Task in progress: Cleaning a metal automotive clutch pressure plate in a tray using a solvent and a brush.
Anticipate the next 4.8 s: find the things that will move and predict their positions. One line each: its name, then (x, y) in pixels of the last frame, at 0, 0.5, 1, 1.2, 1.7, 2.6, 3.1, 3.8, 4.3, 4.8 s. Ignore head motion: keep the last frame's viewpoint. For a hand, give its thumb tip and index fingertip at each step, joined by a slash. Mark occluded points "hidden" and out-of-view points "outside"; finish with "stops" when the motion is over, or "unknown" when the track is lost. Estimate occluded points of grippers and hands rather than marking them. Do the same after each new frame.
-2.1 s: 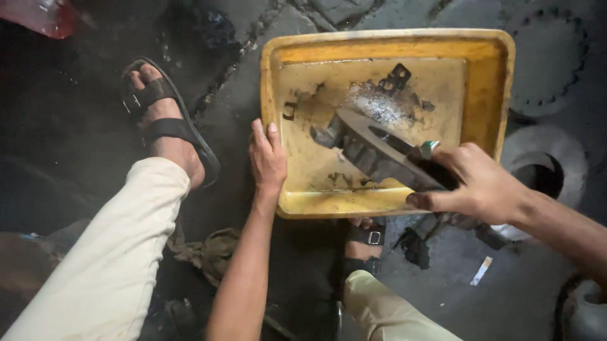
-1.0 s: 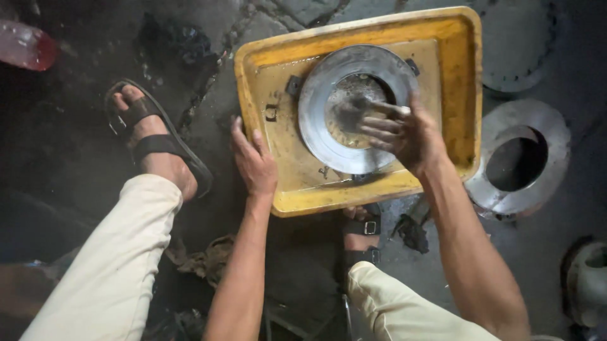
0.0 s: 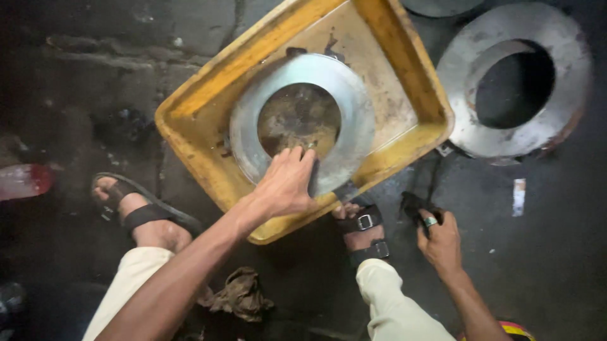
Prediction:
metal clutch pressure plate: (302, 123) (264, 134) (250, 127) (246, 127) (257, 128) (252, 133) (244, 129) (250, 130) (254, 130) (258, 132)
black scrubbing rag: (417, 208) (430, 209) (318, 96) (330, 85) (315, 83) (320, 94) (296, 116) (292, 104) (294, 106) (296, 156)
left hand: (306, 196)/(305, 159) (239, 144)/(248, 148) (183, 119)/(224, 124) (183, 118)/(221, 130) (207, 120)/(233, 134) (191, 124)/(229, 142) (186, 120)/(227, 131) (200, 117)/(236, 139) (208, 115)/(239, 139) (221, 115)/(242, 130)
right hand: (419, 225)/(421, 209) (429, 214)/(437, 204) (324, 110)/(324, 98) (326, 91)/(328, 78) (324, 92)/(321, 84) (322, 102)/(319, 90) (293, 126)/(293, 114) (294, 129)/(281, 117) (301, 135)/(283, 121) (300, 160)/(285, 148)

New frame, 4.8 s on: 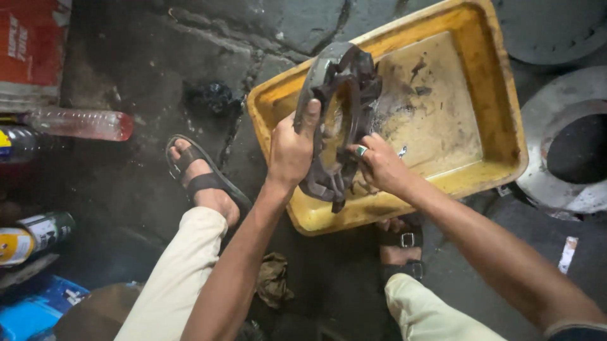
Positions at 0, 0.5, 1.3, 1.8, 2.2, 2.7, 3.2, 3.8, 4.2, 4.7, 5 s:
metal clutch pressure plate: (337, 125) (344, 125) (342, 118) (330, 120) (333, 120) (332, 119) (328, 120) (330, 116) (349, 120) (393, 116) (383, 115)
black scrubbing rag: (358, 156) (341, 119) (328, 104) (315, 162) (311, 166) (314, 173) (311, 119) (307, 172) (422, 121) (553, 149) (544, 147)
left hand: (315, 101)/(322, 121) (312, 102)/(325, 111) (281, 103)/(312, 98) (274, 103)/(285, 93) (266, 104)/(292, 89) (267, 99)/(296, 98) (277, 120)/(258, 96) (258, 103)/(291, 96) (319, 99)/(325, 99) (417, 111)/(406, 106) (368, 114)/(366, 114)
right hand: (360, 161)/(348, 147) (351, 95)/(341, 97) (336, 119)/(338, 105) (322, 159)/(323, 142) (317, 158)/(314, 144) (318, 186)/(311, 171) (322, 143)/(320, 122) (306, 177)/(304, 162) (435, 125)/(428, 99) (572, 153)/(561, 142) (559, 151)/(572, 143)

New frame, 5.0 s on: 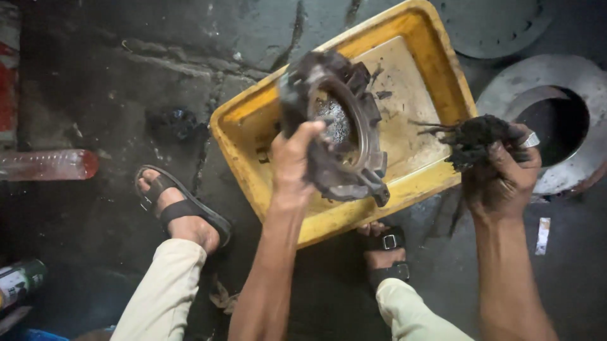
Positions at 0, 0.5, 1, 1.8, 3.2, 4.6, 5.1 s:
metal clutch pressure plate: (334, 128) (324, 143) (331, 142) (332, 135) (342, 136) (336, 137) (336, 143)
black scrubbing rag: (479, 142) (444, 139) (372, 117) (292, 145) (294, 150) (292, 138) (317, 102)
left hand: (320, 128)/(319, 128) (279, 157)/(287, 156) (296, 158)/(293, 184) (271, 146)/(263, 142) (272, 163)/(286, 159) stops
right hand: (492, 145)/(501, 136) (450, 138)/(453, 125) (385, 108)/(376, 97) (311, 139)/(299, 127) (298, 155)/(287, 148) (303, 137)/(288, 130) (316, 108)/(308, 94)

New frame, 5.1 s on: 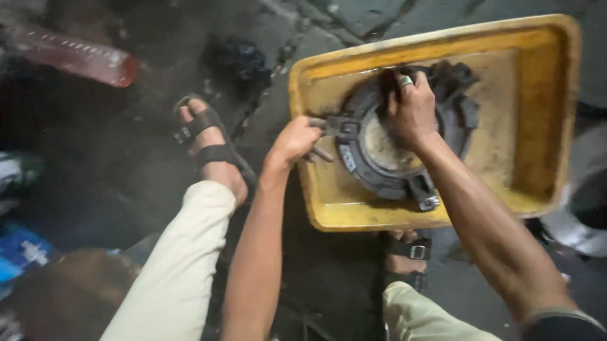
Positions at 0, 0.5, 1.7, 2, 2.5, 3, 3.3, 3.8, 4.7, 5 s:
black scrubbing rag: (398, 83) (382, 94) (409, 73) (412, 80) (382, 83) (457, 124) (454, 114) (452, 121) (447, 144) (455, 145)
left hand: (318, 131)/(334, 128) (319, 131)/(331, 132) (316, 131)/(327, 129) (313, 129)/(323, 123) (312, 132)/(324, 124) (313, 132)/(325, 126) (311, 130)/(323, 123) (308, 129)/(318, 127) (305, 128)/(317, 121) (303, 134)/(315, 123)
right hand: (393, 89)/(392, 70) (385, 115)/(385, 102) (394, 84)/(399, 80) (410, 96)/(413, 94) (384, 106)/(385, 98) (469, 133)/(461, 113) (454, 136)/(451, 124) (454, 132)/(462, 133) (451, 146)/(446, 139) (461, 143)/(452, 132)

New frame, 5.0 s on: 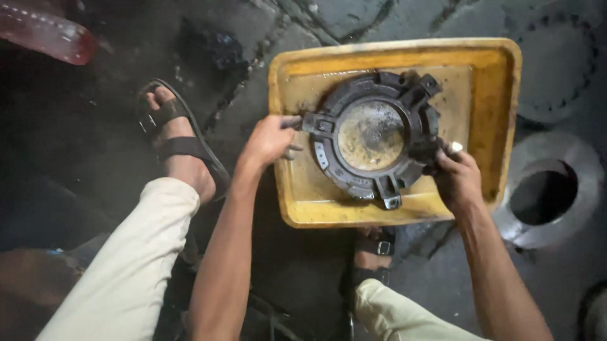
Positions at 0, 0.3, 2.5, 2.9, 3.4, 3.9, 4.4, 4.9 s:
black scrubbing rag: (429, 153) (425, 154) (482, 181) (485, 187) (486, 192) (485, 202) (483, 205) (479, 204)
clear spray bottle with yellow and blue trigger: (43, 31) (43, 31) (117, 86) (188, 54) outside outside (474, 245) (447, 238)
left hand: (285, 130)/(297, 120) (40, 114)/(12, 100) (130, 57)/(112, 49) (88, 4)/outside (403, 102)/(401, 66) (403, 176)/(384, 180) (372, 166)/(354, 168) (375, 169)/(356, 172)
right hand: (434, 151)/(427, 141) (456, 156)/(440, 141) (516, 186)/(508, 185) (507, 196)/(492, 178) (509, 200)/(497, 182) (508, 211)/(495, 191) (505, 213)/(494, 195) (501, 211)/(487, 194)

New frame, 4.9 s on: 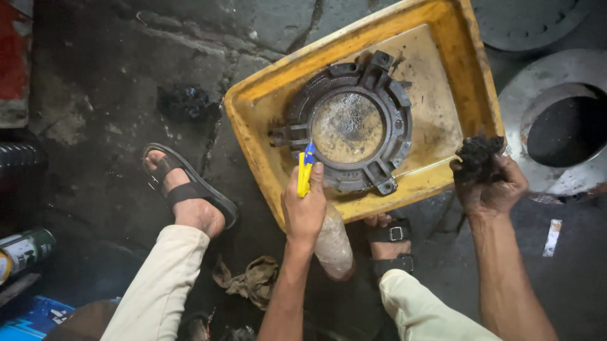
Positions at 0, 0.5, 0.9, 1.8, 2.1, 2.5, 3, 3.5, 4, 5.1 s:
black scrubbing rag: (478, 157) (478, 157) (480, 158) (464, 147) (456, 135) (469, 140) (475, 142) (480, 143) (486, 147) (476, 150)
clear spray bottle with yellow and blue trigger: (324, 223) (330, 224) (337, 225) (349, 221) (351, 221) (355, 221) (361, 219) (364, 221) (364, 222) (331, 257)
left hand: (320, 164)/(312, 171) (330, 166)/(323, 170) (349, 172)/(340, 175) (370, 171)/(357, 168) (375, 172)/(360, 170) (385, 167)/(368, 170) (391, 171)/(376, 166) (394, 170)/(377, 172) (393, 174)/(379, 172) (351, 213)/(339, 215)
right hand: (505, 158)/(487, 143) (505, 155)/(489, 141) (507, 157)/(493, 143) (476, 143)/(472, 123) (465, 134)/(463, 106) (479, 139)/(475, 111) (488, 142)/(482, 116) (492, 144)/(485, 116) (499, 146)/(493, 119) (492, 150)/(484, 123)

